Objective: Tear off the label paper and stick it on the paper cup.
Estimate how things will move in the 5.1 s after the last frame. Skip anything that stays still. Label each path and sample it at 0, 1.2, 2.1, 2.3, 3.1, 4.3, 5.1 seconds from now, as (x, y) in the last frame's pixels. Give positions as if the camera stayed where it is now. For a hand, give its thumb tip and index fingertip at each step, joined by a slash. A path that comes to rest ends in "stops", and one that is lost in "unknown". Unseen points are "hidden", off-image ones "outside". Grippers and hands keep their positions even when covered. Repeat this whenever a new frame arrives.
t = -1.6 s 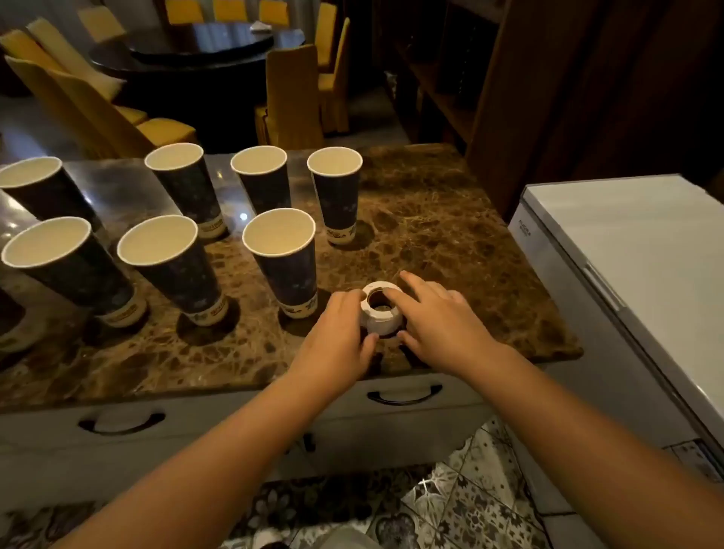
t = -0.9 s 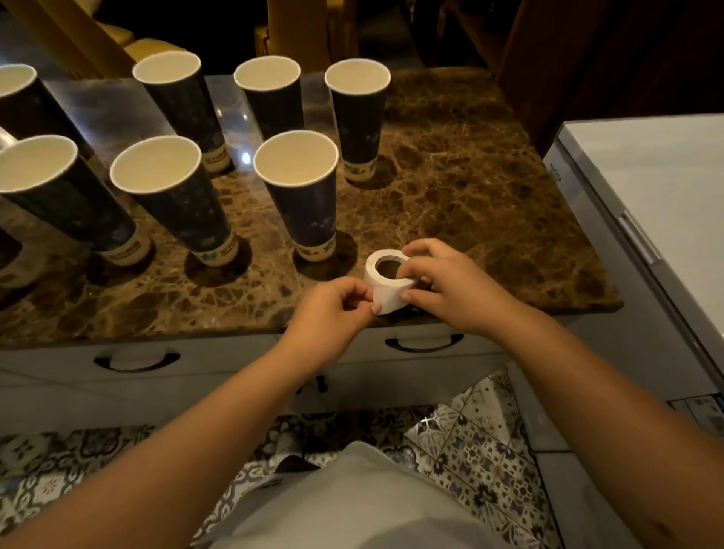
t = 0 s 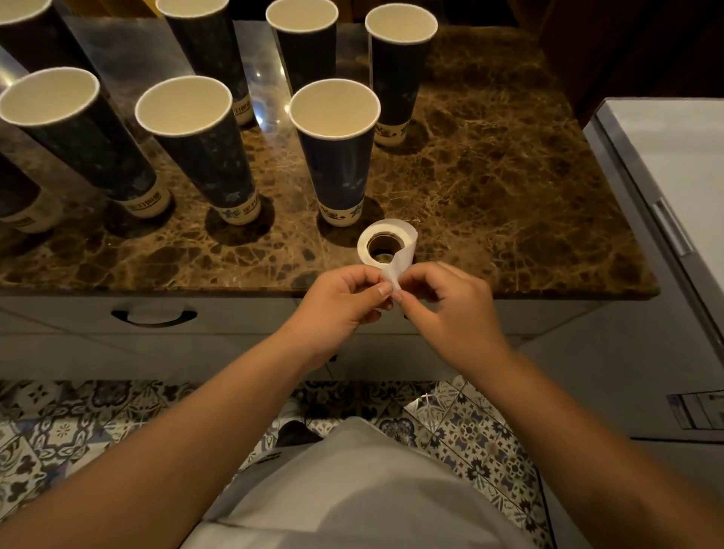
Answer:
left hand: (386, 288)/(396, 293) (417, 284)/(414, 276) (409, 279)/(422, 287) (412, 279)/(425, 284) (419, 285)/(428, 292) (408, 281)/(426, 285) (418, 276)/(424, 275)
right hand: (394, 292)/(399, 283) (421, 284)/(413, 287) (420, 276)/(420, 267) (421, 278)/(423, 272) (428, 282)/(436, 296) (420, 277)/(425, 279) (429, 271)/(430, 271)

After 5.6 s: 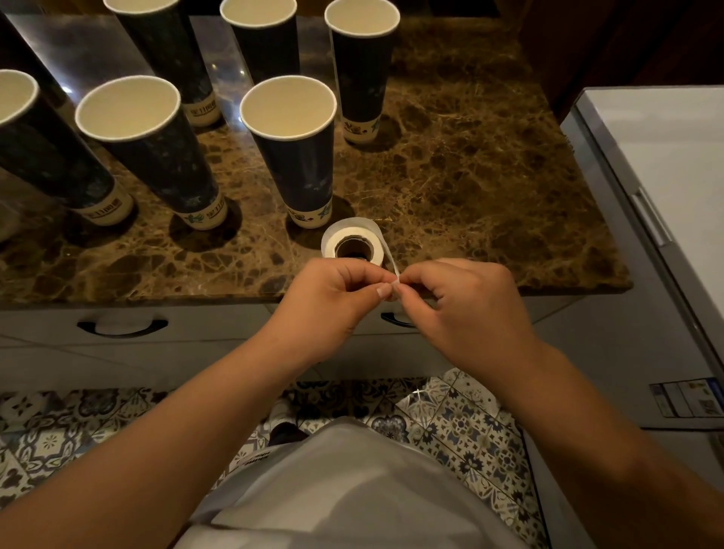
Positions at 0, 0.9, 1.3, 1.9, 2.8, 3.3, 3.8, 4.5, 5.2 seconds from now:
white label roll: (353, 243) (359, 246) (355, 264) stops
purple paper cup: (6, 221) (6, 221) (6, 221) (6, 221) (6, 221) outside outside outside outside
small white label: hidden (439, 250) (391, 273) (346, 312) outside outside outside outside outside
left hand: (389, 286)/(400, 282) (360, 277)/(368, 263) (389, 253)/(395, 290) (336, 318)/(337, 326) outside outside outside outside outside
right hand: (395, 278)/(403, 286) (461, 246)/(450, 253) (400, 280)/(408, 294) (349, 302)/(351, 297) outside outside outside outside outside

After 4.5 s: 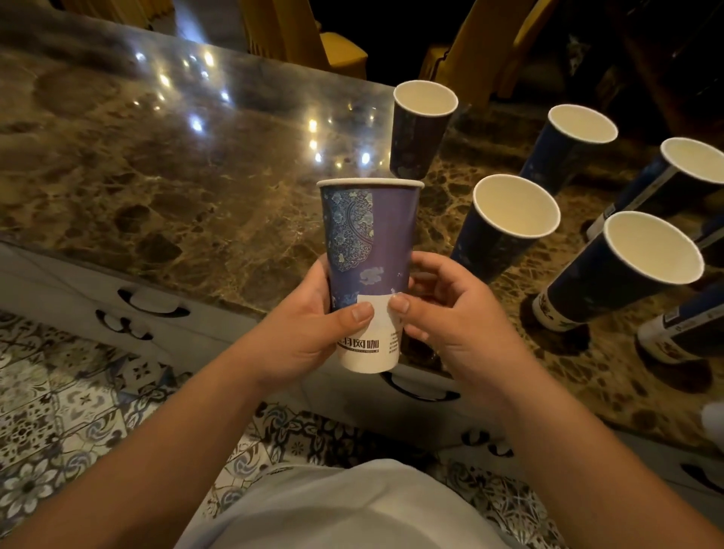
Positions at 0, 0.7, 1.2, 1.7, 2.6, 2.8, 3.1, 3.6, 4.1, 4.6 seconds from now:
white label roll: (714, 421) (714, 421) (714, 421) (714, 421) outside outside (717, 408) (717, 419) outside outside
purple paper cup: (369, 269) (376, 214) (379, 215) (356, 232) stops
small white label: (377, 309) (370, 263) (371, 260) stops
left hand: (384, 317)/(371, 256) (360, 257)/(355, 209) (362, 256)/(358, 215) (412, 362)/(406, 314) outside outside outside outside outside outside
right hand: (386, 301)/(395, 258) (387, 250)/(399, 216) (389, 255)/(405, 218) (426, 370)/(442, 315) outside outside outside outside outside outside

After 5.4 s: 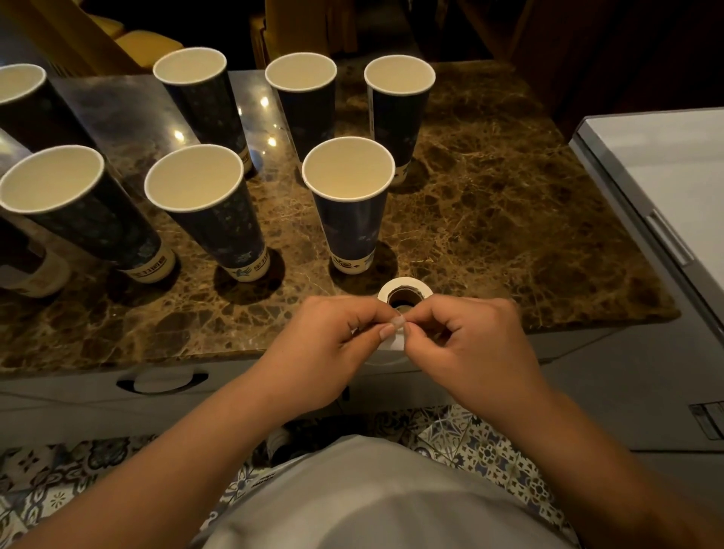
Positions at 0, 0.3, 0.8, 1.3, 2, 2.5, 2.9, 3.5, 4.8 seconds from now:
blue patterned paper cup: (88, 215) (88, 215) (88, 215) (88, 215) (88, 215) (95, 211) (35, 249) (38, 287) (80, 226)
small white label: hidden (422, 297) (457, 271) (396, 311) (170, 344) (108, 318) (84, 308) (99, 319) (123, 276)
left hand: (393, 326)/(412, 321) (375, 304)/(390, 313) (421, 283)/(399, 243) (381, 310)/(384, 322) (148, 330)/(146, 335) (138, 265)/(101, 213) (58, 268)/(89, 254) (65, 333)/(100, 287) (100, 273)/(87, 231)
right hand: (400, 323)/(400, 324) (435, 294)/(428, 305) (476, 279)/(466, 277) (429, 321)/(421, 284) (174, 334)/(167, 330) (106, 309)/(100, 305) (79, 302)/(68, 299) (67, 312)/(72, 318) (118, 270)/(129, 214)

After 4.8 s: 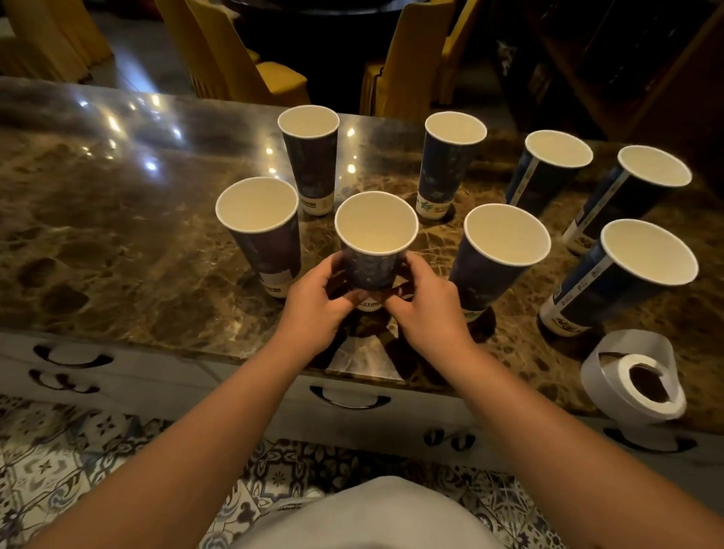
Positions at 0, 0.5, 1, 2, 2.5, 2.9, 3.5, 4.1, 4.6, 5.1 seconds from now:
white label roll: (637, 381) (637, 381) (637, 381) (668, 379) (664, 383) (686, 385) (678, 384) (670, 381) (662, 391) (657, 385)
left hand: (365, 292)/(354, 252) (349, 310)/(335, 281) (594, 423)/(600, 381) (693, 423)/(685, 387) (682, 407)/(692, 408) outside (722, 424)/outside (708, 404)/(721, 408) (689, 385)/(693, 377) outside
right hand: (382, 293)/(397, 246) (389, 307)/(407, 270) (625, 389)/(614, 367) (713, 398)/(683, 393) (694, 415)/(705, 396) outside/(715, 401) outside/(722, 415) outside outside outside

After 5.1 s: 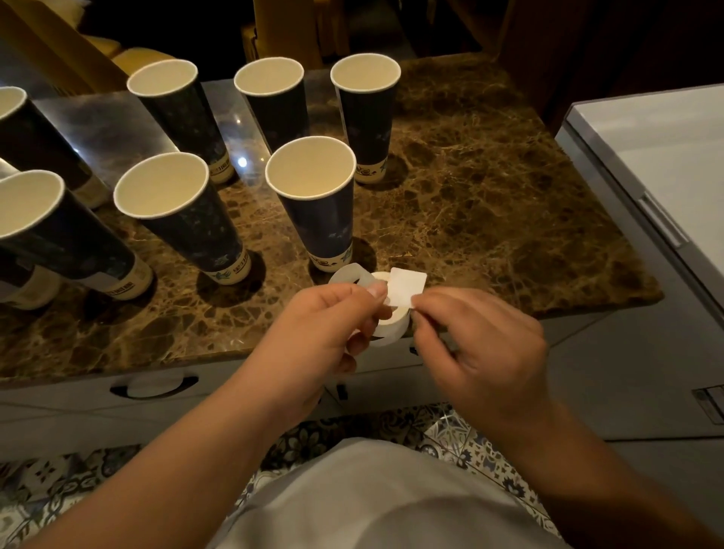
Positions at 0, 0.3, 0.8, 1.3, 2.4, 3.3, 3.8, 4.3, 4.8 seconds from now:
white label roll: (381, 308) (381, 308) (381, 308) (381, 308) (381, 308) (381, 308) (381, 308) (381, 308) (362, 304)
blue patterned paper cup: (188, 218) (188, 218) (188, 218) (188, 218) (135, 267) (176, 231) (198, 220) (182, 220) (182, 220)
small white label: (405, 288) (366, 302) (239, 343) (199, 296) (182, 297) (205, 287) (221, 269) (209, 268) (209, 268)
left hand: (385, 291)/(395, 322) (350, 304)/(353, 320) (221, 335)/(218, 347) (192, 282)/(145, 233) (158, 304)/(169, 269) (186, 281)/(174, 231) (206, 265)/(192, 226) (263, 325)/(265, 295) (331, 309)/(334, 305)
right hand: (424, 301)/(418, 299) (394, 320)/(388, 292) (244, 330)/(238, 329) (205, 291)/(191, 286) (156, 296)/(161, 290) (203, 275)/(209, 234) (226, 256)/(229, 229) (265, 303)/(254, 283) (371, 307)/(378, 296)

